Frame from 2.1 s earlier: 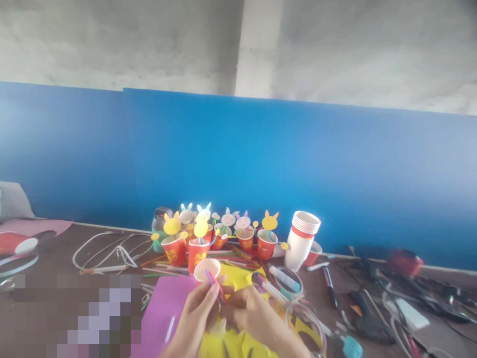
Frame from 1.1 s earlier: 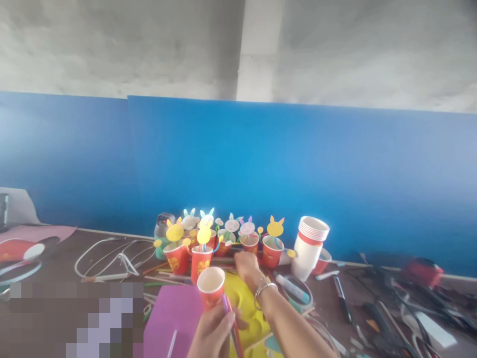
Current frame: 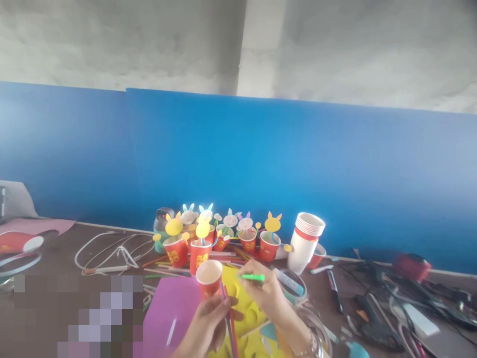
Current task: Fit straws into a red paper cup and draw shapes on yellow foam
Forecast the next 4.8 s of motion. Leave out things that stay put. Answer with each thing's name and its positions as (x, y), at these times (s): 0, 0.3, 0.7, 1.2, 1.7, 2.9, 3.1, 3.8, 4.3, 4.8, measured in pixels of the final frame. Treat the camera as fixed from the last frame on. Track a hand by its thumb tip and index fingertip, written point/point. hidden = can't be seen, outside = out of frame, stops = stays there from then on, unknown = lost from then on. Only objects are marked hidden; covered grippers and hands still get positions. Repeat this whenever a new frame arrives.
bunch of purple and red straws: (230, 321) (230, 323) (229, 328) (229, 328) (231, 328) (233, 335) (233, 337) (233, 334) stops
green straw: (253, 277) (251, 314) (240, 329) (242, 329) (239, 329) (242, 343) (242, 346) (240, 341) (239, 336) (235, 333)
left hand: (232, 296)/(238, 305) (235, 298)/(241, 315) (233, 295)/(232, 319) (234, 298)/(235, 321) (238, 303)/(244, 321) (239, 303)/(246, 325) (240, 305)/(246, 323) stops
right hand: (241, 280)/(237, 279) (237, 295)/(230, 295) (238, 306)/(224, 297) (241, 309)/(223, 300) (231, 294)/(237, 308) (232, 301)/(234, 304) (230, 300)/(234, 305) (230, 294)/(236, 312) (228, 296)/(235, 306) (231, 288)/(234, 307)

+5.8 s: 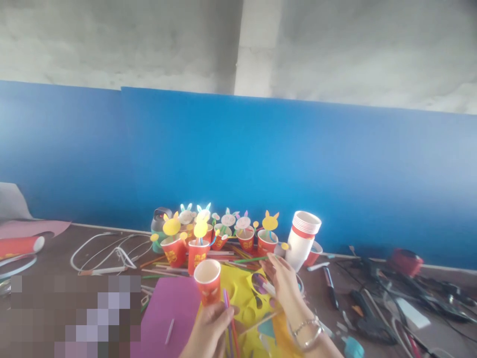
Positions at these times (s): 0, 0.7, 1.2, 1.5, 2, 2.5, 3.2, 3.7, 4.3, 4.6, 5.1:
bunch of purple and red straws: (230, 325) (230, 318) (231, 317) (231, 317) (231, 314) (253, 306) (249, 313) (246, 313) (250, 306) stops
white straw: hidden hidden hidden (233, 254) (280, 270) (254, 306) (260, 316) (258, 315) (253, 312) stops
right hand: (263, 253)/(264, 258) (229, 257)/(230, 255) (226, 257)/(228, 251) (253, 257)/(252, 262) (318, 233)/(316, 241) (249, 263)/(248, 270) (245, 262)/(248, 269) (244, 265)/(240, 268) (242, 266)/(240, 264) (242, 265)/(242, 262) (241, 269)/(244, 268)

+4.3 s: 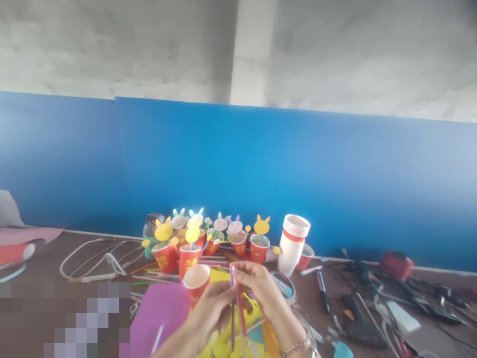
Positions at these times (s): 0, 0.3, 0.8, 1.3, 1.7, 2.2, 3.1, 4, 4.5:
bunch of purple and red straws: (237, 310) (237, 312) (237, 311) (236, 311) (236, 312) (234, 308) (229, 301) stops
white straw: (240, 316) (240, 315) (240, 315) (238, 314) (237, 315) (234, 310) (229, 306) stops
left hand: (242, 281)/(247, 299) (245, 285)/(249, 303) (241, 282)/(251, 292) (241, 282)/(249, 291) (242, 281)/(250, 291) (243, 281)/(251, 287) (235, 277)/(237, 279) stops
right hand: (230, 270)/(230, 268) (230, 269)/(231, 267) (228, 273)/(233, 272) (228, 272)/(233, 271) (229, 271)/(234, 284) (229, 269)/(237, 280) unknown

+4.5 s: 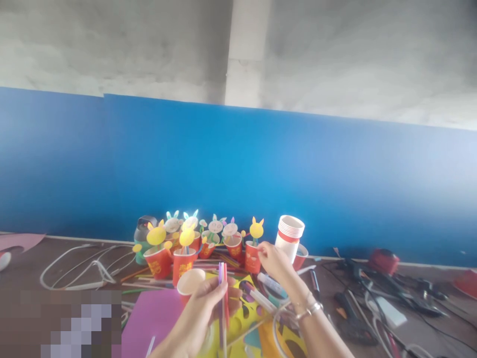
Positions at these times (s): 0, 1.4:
bunch of purple and red straws: (224, 304) (230, 317)
white straw: (224, 310) (229, 319)
left hand: (231, 278)/(233, 282) (246, 290)/(249, 293)
right hand: (258, 253)/(253, 252) (226, 280)/(223, 270)

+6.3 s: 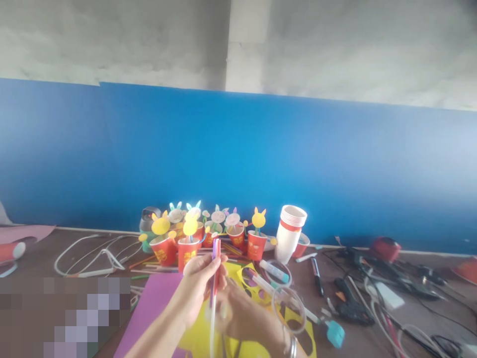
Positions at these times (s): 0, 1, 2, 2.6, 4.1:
roll of clear tape: (288, 309) (239, 274) (238, 269) (237, 269) (239, 273)

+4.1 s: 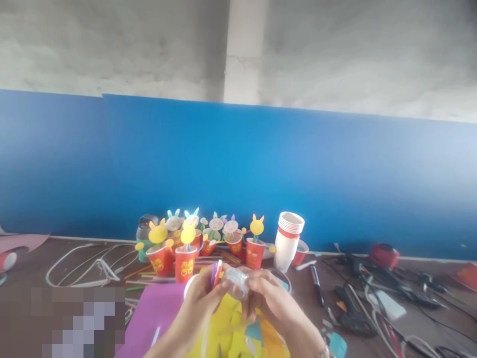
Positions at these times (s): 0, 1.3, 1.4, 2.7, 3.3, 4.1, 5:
bunch of purple and red straws: (212, 291) (220, 286) (218, 285) (214, 283) (215, 284) (214, 296) (224, 298)
white straw: (211, 309) (223, 282) (220, 281) (218, 277) (218, 277) (211, 314) (221, 315)
roll of clear tape: (237, 281) (240, 281) (238, 279) (239, 285) (247, 280) (247, 284) hidden
left hand: (234, 275)/(232, 281) (238, 281)/(238, 288) (236, 278)/(235, 283) (231, 275)/(228, 288) (232, 277)/(218, 296) (226, 268)/(221, 287) (238, 281)/(239, 297)

